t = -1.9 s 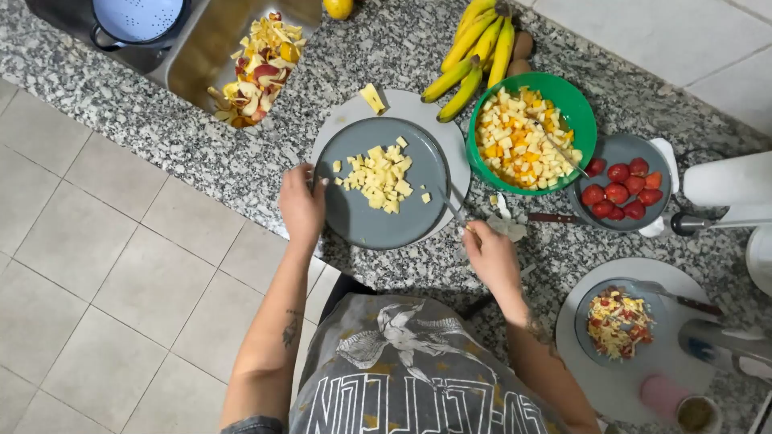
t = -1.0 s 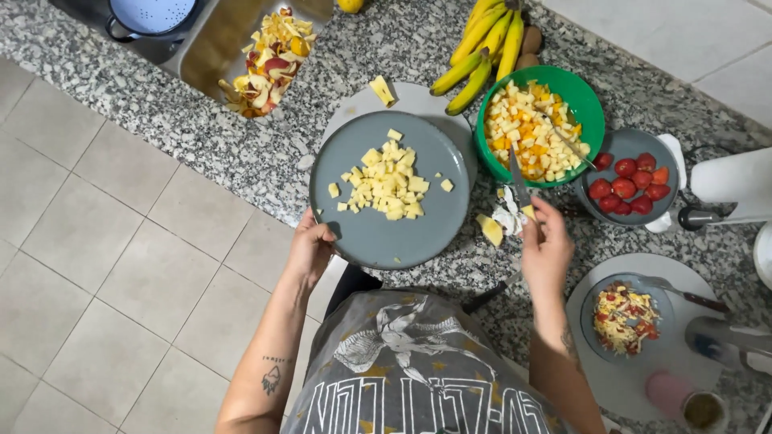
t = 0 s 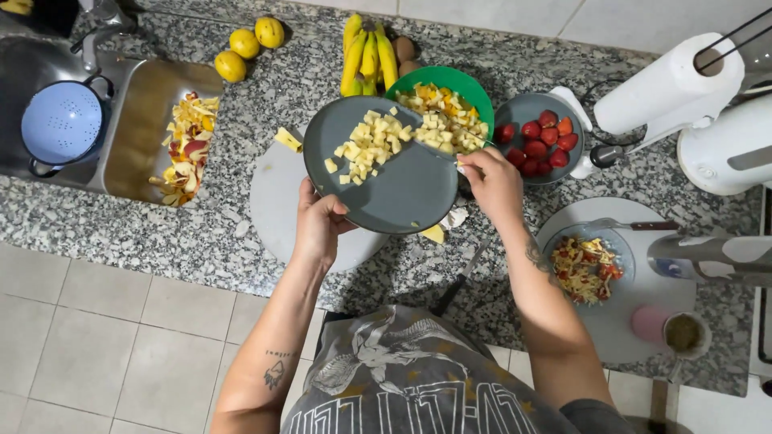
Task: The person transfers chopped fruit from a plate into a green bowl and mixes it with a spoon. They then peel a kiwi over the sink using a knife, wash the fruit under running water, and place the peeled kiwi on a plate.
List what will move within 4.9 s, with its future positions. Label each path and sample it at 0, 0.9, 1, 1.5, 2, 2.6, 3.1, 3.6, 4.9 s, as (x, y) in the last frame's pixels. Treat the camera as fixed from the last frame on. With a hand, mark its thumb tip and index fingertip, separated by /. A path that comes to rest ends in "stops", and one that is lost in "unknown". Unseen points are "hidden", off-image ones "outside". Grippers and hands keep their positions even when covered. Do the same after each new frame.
dark gray plate: (381, 165) (378, 169) (379, 170) (376, 171) (375, 170) (373, 173) (365, 167) (371, 167) (331, 224)
paring knife with cream handle: (446, 158) (425, 172) (432, 168) (453, 157) (390, 179) (418, 150) (442, 171) (370, 221) (361, 239)
left hand: (343, 210)/(332, 180) (343, 212)/(331, 182) (343, 214)/(332, 182) (338, 214)/(328, 184) (342, 213)/(330, 182) (339, 216)/(328, 180) (331, 215)/(318, 181) (343, 220)/(325, 177) (286, 267)/(278, 248)
right hand: (465, 168)/(460, 160) (440, 183)/(433, 173) (448, 177)/(441, 168) (468, 168)/(462, 159) (408, 193)/(397, 183) (429, 162)/(426, 151) (452, 184)/(446, 174) (391, 232)/(381, 224) (383, 246)/(365, 236)

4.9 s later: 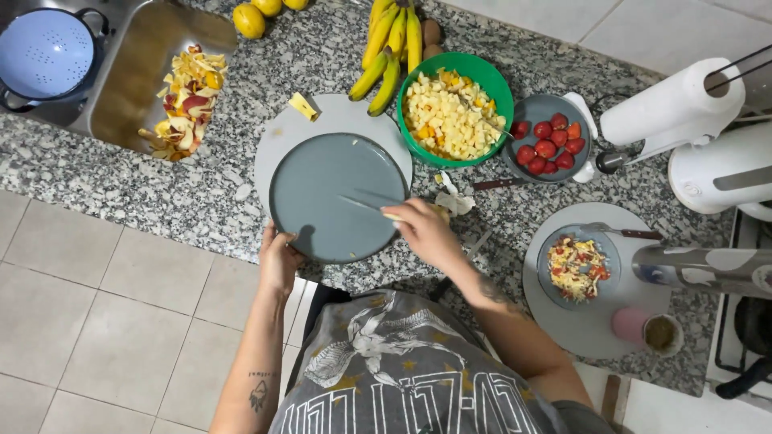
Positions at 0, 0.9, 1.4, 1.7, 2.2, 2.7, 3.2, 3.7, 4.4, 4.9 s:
paring knife with cream handle: (379, 211) (373, 202) (504, 177) (517, 156) (354, 203) (392, 174) (364, 205) (365, 223) (364, 226) (349, 213)
peeled apple wedge with core: (303, 106) (303, 106) (303, 112) (295, 108) (321, 135) (329, 165) (349, 215) (354, 229) (363, 218) (352, 217)
left hand: (293, 234)/(285, 214) (315, 169)/(312, 153) (295, 108)/(300, 102) (297, 114)/(290, 103) (310, 138)/(327, 128) (321, 172)/(332, 139) (355, 241)/(353, 178) (358, 260)/(352, 194) (366, 242)/(361, 191) (363, 234)/(367, 205)
right hand: (400, 221)/(384, 208) (388, 213)/(387, 207) (512, 198)/(508, 198) (527, 170)/(517, 169) (377, 210)/(367, 199) (401, 190)/(398, 180) (372, 216)/(372, 212) (363, 257)/(378, 225) (371, 237)/(380, 231) (360, 205)/(367, 243)

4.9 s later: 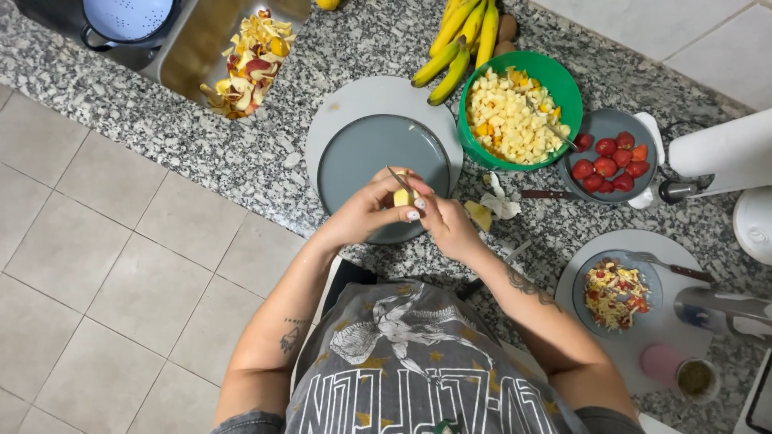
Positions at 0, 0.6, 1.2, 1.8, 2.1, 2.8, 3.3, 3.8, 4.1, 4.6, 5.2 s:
paring knife with cream handle: (410, 192) (412, 163) (404, 165) (425, 158) (402, 161) (403, 169) (477, 133) (543, 113) (547, 103) (545, 103) (569, 99)
peeled apple wedge with core: (403, 198) (378, 163) stops
small apple slice: hidden (402, 169) (401, 175) (388, 168) (401, 172) (412, 174) (478, 148) (530, 124) (541, 117) hidden hidden
left hand: (419, 215)/(428, 187) (403, 167)/(405, 165) (404, 174)/(406, 171) (381, 172)/(379, 163) (393, 174)/(393, 165) (406, 178)/(399, 166) (472, 148)/(470, 139) (525, 128)/(521, 111) (538, 124)/(531, 104) (530, 113)/(523, 96) (525, 105)/(524, 89)
right hand: (424, 185)/(420, 225) (404, 173)/(414, 187) (408, 172)/(411, 188) (413, 165)/(427, 174) (402, 174)/(407, 190) (410, 179)/(416, 192) (478, 149)/(499, 155) (529, 125)/(535, 134) (544, 104)/(531, 114) (553, 106)/(532, 134) (575, 106)/(569, 99)

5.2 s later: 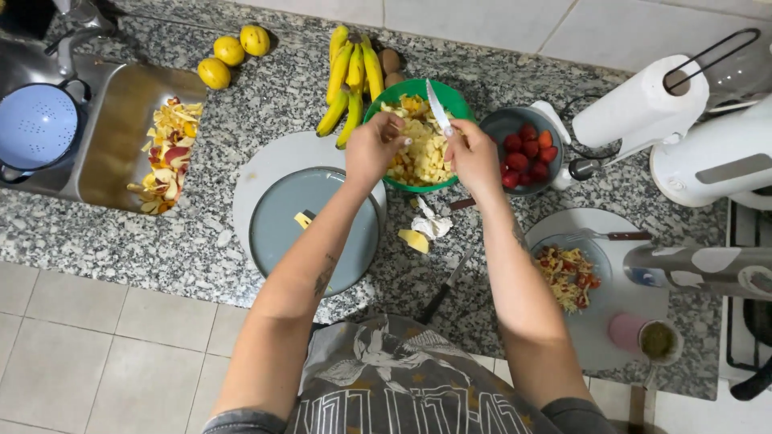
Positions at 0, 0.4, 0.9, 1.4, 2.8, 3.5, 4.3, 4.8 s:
paring knife with cream handle: (445, 124) (419, 138) (305, 222) (262, 243) (276, 252) (271, 258) (297, 249) (276, 256)
metal spoon: (445, 136) (438, 130) (428, 123) (433, 165) (441, 121) (429, 110) (436, 156) (420, 100)
left hand: (407, 140)/(401, 126) (419, 175)/(419, 193) (305, 256)/(321, 262) (268, 276)/(285, 275) (278, 284)/(297, 287) (273, 289)/(293, 292) (295, 281)/(313, 286) (277, 289)/(297, 293)
right hand: (451, 129)/(446, 123) (419, 134)/(426, 133) (442, 131)/(443, 130) (455, 163)/(448, 165) (445, 128)/(438, 124) (435, 114)/(427, 111) (457, 158)/(453, 161) (456, 100)/(434, 94)

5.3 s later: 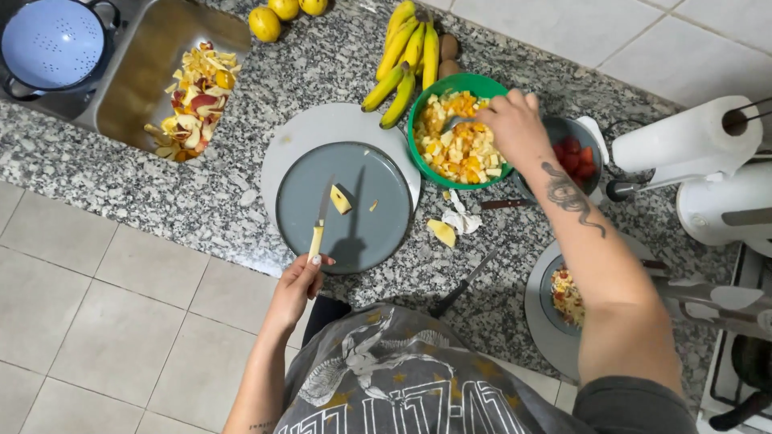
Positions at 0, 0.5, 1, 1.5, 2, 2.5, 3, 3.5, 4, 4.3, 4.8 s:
paring knife with cream handle: (320, 224) (318, 226) (336, 224) (328, 221) (327, 221) (328, 226) (325, 224) (334, 224) (336, 223) (329, 223) (339, 222)
metal spoon: (463, 121) (453, 105) (480, 151) (486, 91) (497, 99) (496, 141) (494, 124) (495, 132) (491, 159) (490, 112) (485, 158)
left hand: (315, 258)/(332, 264) (315, 259)/(333, 266) (329, 257)/(346, 263) (322, 255)/(339, 263) (322, 255)/(338, 262) (323, 258)/(339, 265) (319, 257)/(336, 263) (328, 256)/(344, 263) (330, 255)/(345, 263) (324, 256)/(340, 263) (332, 255)/(348, 262)
right hand: (489, 128)/(479, 120) (474, 122)/(467, 116) (501, 148)/(496, 151) (526, 106)/(512, 94) (519, 110)/(517, 110) (502, 146)/(508, 145) (507, 136)/(507, 134) (511, 146)/(504, 137) (507, 151)/(505, 157) (523, 111)/(518, 114) (498, 165)/(491, 159)

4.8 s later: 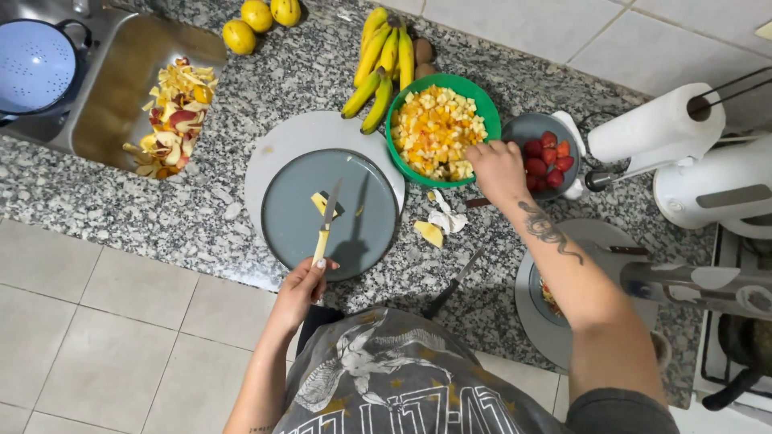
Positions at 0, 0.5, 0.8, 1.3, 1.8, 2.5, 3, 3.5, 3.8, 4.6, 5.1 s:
metal spoon: (466, 157) (457, 95) (451, 123) (407, 128) (450, 97) (463, 120) (442, 140) (411, 144) (451, 125) (473, 120) hidden
right hand: (480, 163)/(472, 158) (486, 99)/(484, 101) (479, 143)/(472, 132) (424, 122)/(418, 125) (465, 100)/(467, 94) (487, 109)/(480, 114) (464, 129)/(456, 135) (427, 146)/(423, 144) (469, 127)/(465, 127) (494, 124)/(490, 118) (456, 154)/(459, 158)

